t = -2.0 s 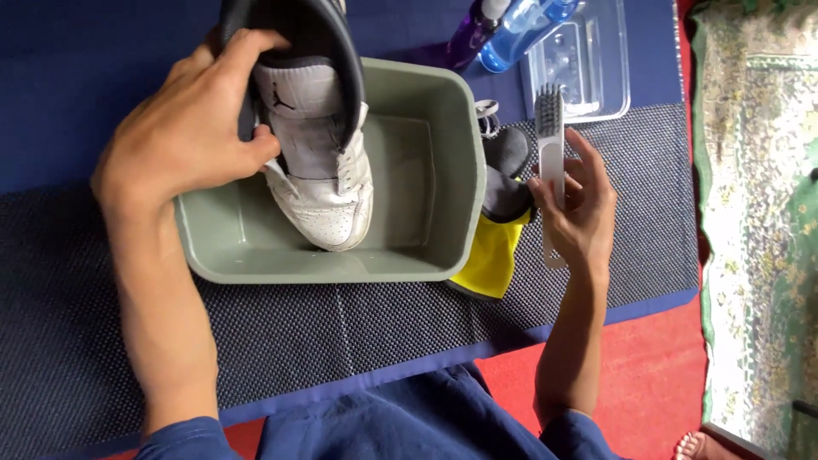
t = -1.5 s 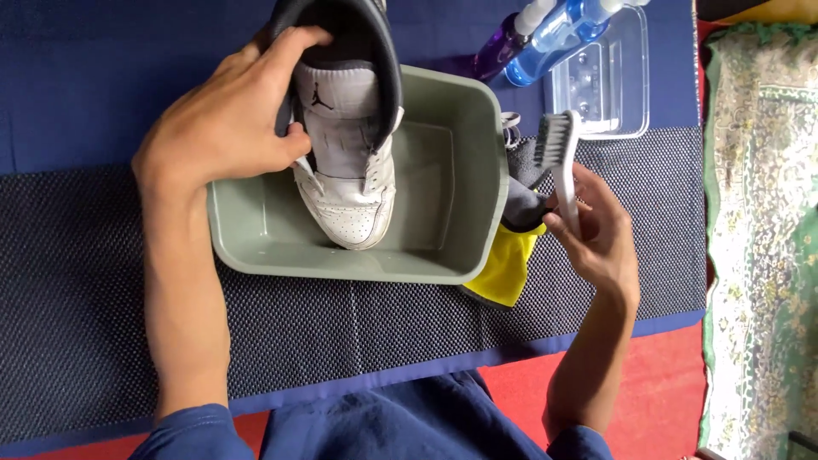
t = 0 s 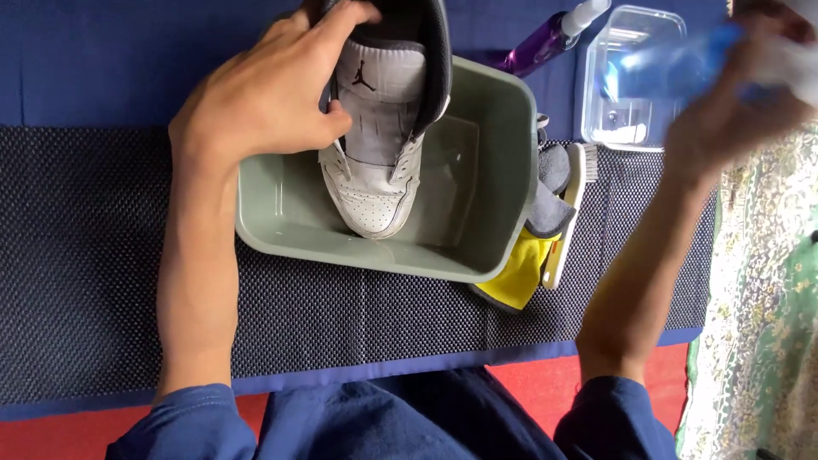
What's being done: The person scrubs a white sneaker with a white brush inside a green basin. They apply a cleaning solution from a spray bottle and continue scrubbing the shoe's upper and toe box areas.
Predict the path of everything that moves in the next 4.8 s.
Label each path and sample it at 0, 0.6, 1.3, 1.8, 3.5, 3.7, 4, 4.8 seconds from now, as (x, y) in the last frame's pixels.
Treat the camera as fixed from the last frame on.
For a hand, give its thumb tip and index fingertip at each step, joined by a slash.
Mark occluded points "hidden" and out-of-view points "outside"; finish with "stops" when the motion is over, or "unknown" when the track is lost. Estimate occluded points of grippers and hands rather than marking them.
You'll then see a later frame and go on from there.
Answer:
blue spray bottle: (697, 66) (490, 263) (475, 244) (481, 236) hidden (582, 54) stops
left hand: (334, 115)/(369, 16) (338, 116)/(341, 65) (336, 113)/(323, 82) (337, 114)/(321, 81) (338, 113)/(373, 17) (338, 115)/(373, 21) (338, 110)/(349, 47) (333, 113)/(370, 21)
right hand: (747, 27)/(784, 23) (443, 280)/(445, 247) (427, 261)/(446, 221) (439, 249)/(458, 224) unknown

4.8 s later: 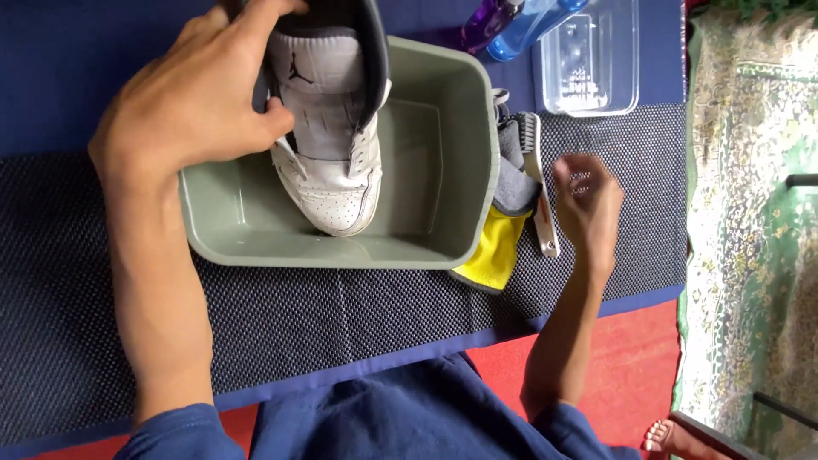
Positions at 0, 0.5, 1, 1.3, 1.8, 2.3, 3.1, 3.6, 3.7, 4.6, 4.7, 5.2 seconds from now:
white scrub brush: (539, 187) (599, 154) (617, 98) (637, 87) (628, 96) (562, 132) (432, 131) (438, 124) (415, 147) (426, 146) (431, 139) (441, 135)
left hand: (274, 113)/(299, 10) (273, 109)/(300, 2) (275, 110)/(300, 7) (276, 110)/(299, 6) (274, 107)/(278, 30) (269, 115)/(252, 77) (275, 108)/(253, 88) (279, 103)/(258, 80) (281, 106)/(269, 74) (281, 106)/(258, 81) (281, 110)/(260, 85) (279, 108)/(259, 77)
right hand: (557, 161)/(560, 161) (595, 152)/(607, 142) (607, 99)/(608, 78) (628, 90)/(631, 66) (616, 98)/(629, 67) (554, 142)/(564, 116) (445, 142)/(396, 164) (448, 131)/(403, 155) (391, 168)/(380, 190) (422, 150)/(388, 181) (427, 147)/(394, 171) (434, 143)/(398, 166)

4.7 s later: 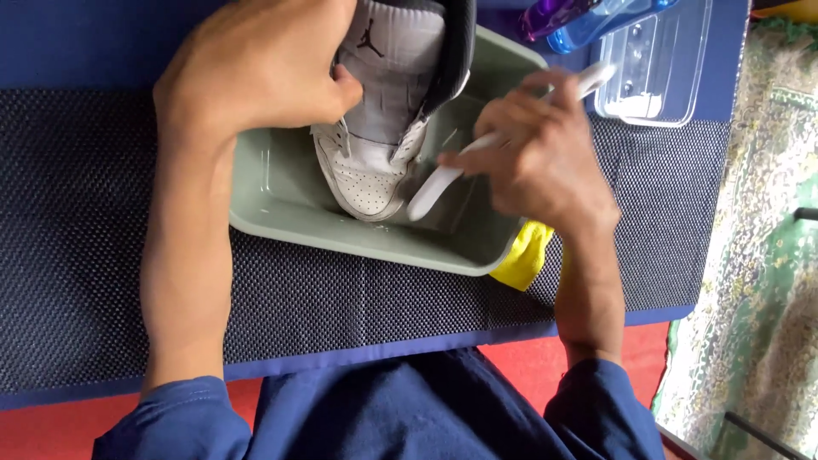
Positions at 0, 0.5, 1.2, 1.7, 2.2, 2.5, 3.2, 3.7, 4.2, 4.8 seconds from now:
white sneaker: (386, 87) (385, 86) (385, 86) (385, 85) (384, 83) (387, 85) (383, 85) (380, 89) (403, 86) (404, 91)
white scrub brush: (506, 133) (515, 129) (506, 134) (502, 138) (499, 142) (515, 115) (475, 136) (471, 151) (530, 174) (496, 186)
left hand: (333, 77)/(315, 46) (332, 75)/(316, 37) (332, 75)/(314, 38) (333, 75)/(310, 42) (334, 78)/(311, 45) (334, 76)/(311, 44) (329, 76)/(311, 39) (328, 82)/(308, 49) (345, 74)/(329, 43) (345, 86)/(329, 57)
right hand: (479, 137)/(442, 158) (486, 134)/(446, 154) (465, 140)/(441, 160) (472, 145)/(450, 171) (466, 144)/(434, 171) (487, 123)/(449, 141) (466, 163)/(421, 176) (464, 166)/(420, 185) (494, 183)/(474, 173) (477, 185)/(443, 170)

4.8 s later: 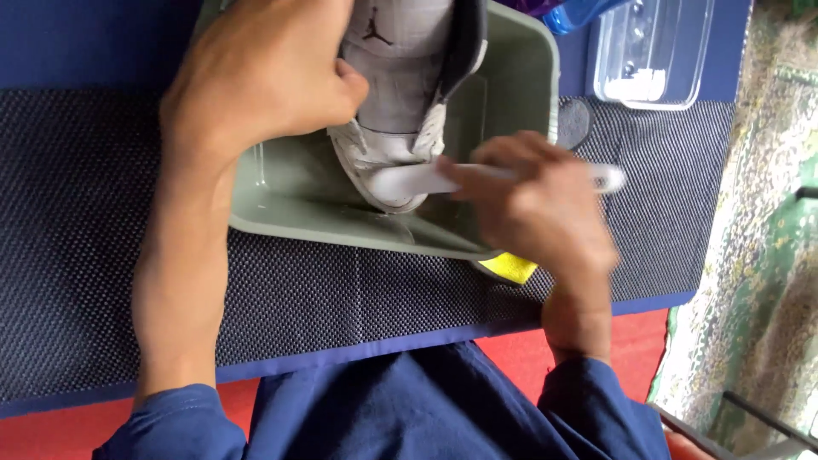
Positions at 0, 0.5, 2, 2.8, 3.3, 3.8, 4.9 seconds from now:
white scrub brush: (496, 178) (465, 192) (470, 215) (438, 200) (444, 199) (492, 194) (452, 166)
left hand: (335, 75)/(316, 45) (325, 79)/(321, 50) (332, 77)/(318, 55) (324, 72)/(315, 44) (332, 78)/(321, 48) (324, 73)/(315, 39) (326, 69)/(336, 23)
right hand: (476, 177)/(440, 162) (438, 199)/(406, 182) (436, 214)/(413, 187) (420, 208)/(384, 177) (415, 203)/(396, 175) (456, 185)/(438, 175) (420, 165)/(380, 159)

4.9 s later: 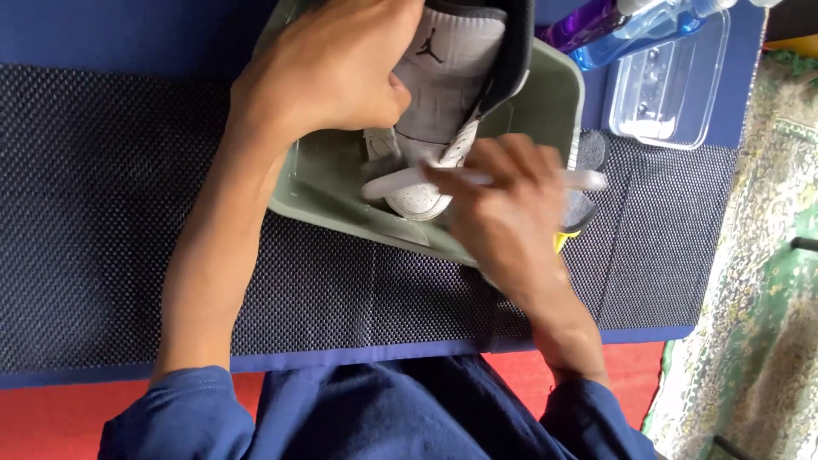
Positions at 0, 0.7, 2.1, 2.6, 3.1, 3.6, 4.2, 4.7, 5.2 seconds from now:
white scrub brush: (483, 178) (534, 195) (514, 225) (492, 225) (484, 224) (487, 211) (481, 212) (499, 202) (514, 207)
left hand: (375, 80)/(390, 40) (378, 81)/(387, 51) (373, 79)/(377, 51) (373, 79)/(375, 51) (372, 80)/(376, 49) (379, 81)/(387, 44) (379, 79)/(387, 41) (378, 78)/(382, 42) (381, 85)/outside
right hand: (452, 175)/(417, 165) (502, 194)/(484, 172) (482, 222)/(464, 204) (474, 230)/(438, 203) (469, 233)/(431, 199) (461, 211)/(438, 186) (448, 215)/(430, 186) (471, 203)/(451, 178) (484, 209)/(467, 181)

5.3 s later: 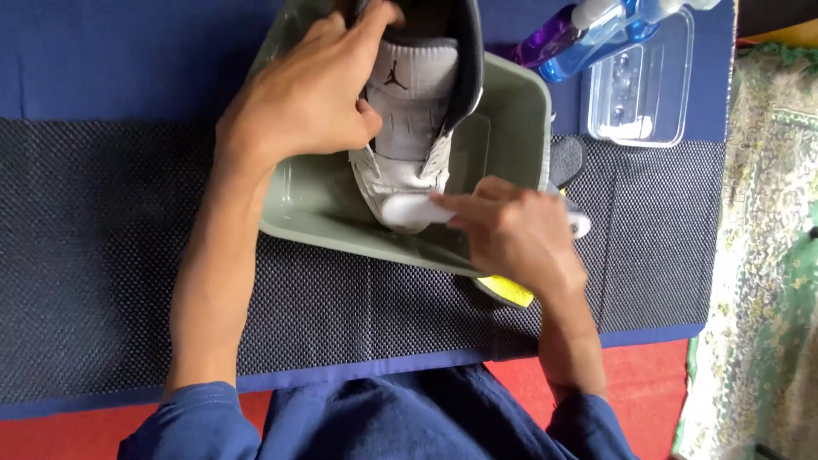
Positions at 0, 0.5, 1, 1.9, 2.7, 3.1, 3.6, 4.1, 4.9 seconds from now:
white scrub brush: (486, 213) (500, 203) (508, 200) (502, 199) (510, 216) (521, 209) (513, 215) (517, 214) (528, 224)
right hand: (461, 217)/(438, 195) (473, 208)/(446, 188) (481, 208)/(454, 188) (475, 205)/(448, 191) (485, 226)/(453, 204) (501, 209)/(464, 192) (490, 218)/(453, 198) (493, 210)/(456, 199) (493, 226)/(477, 201)

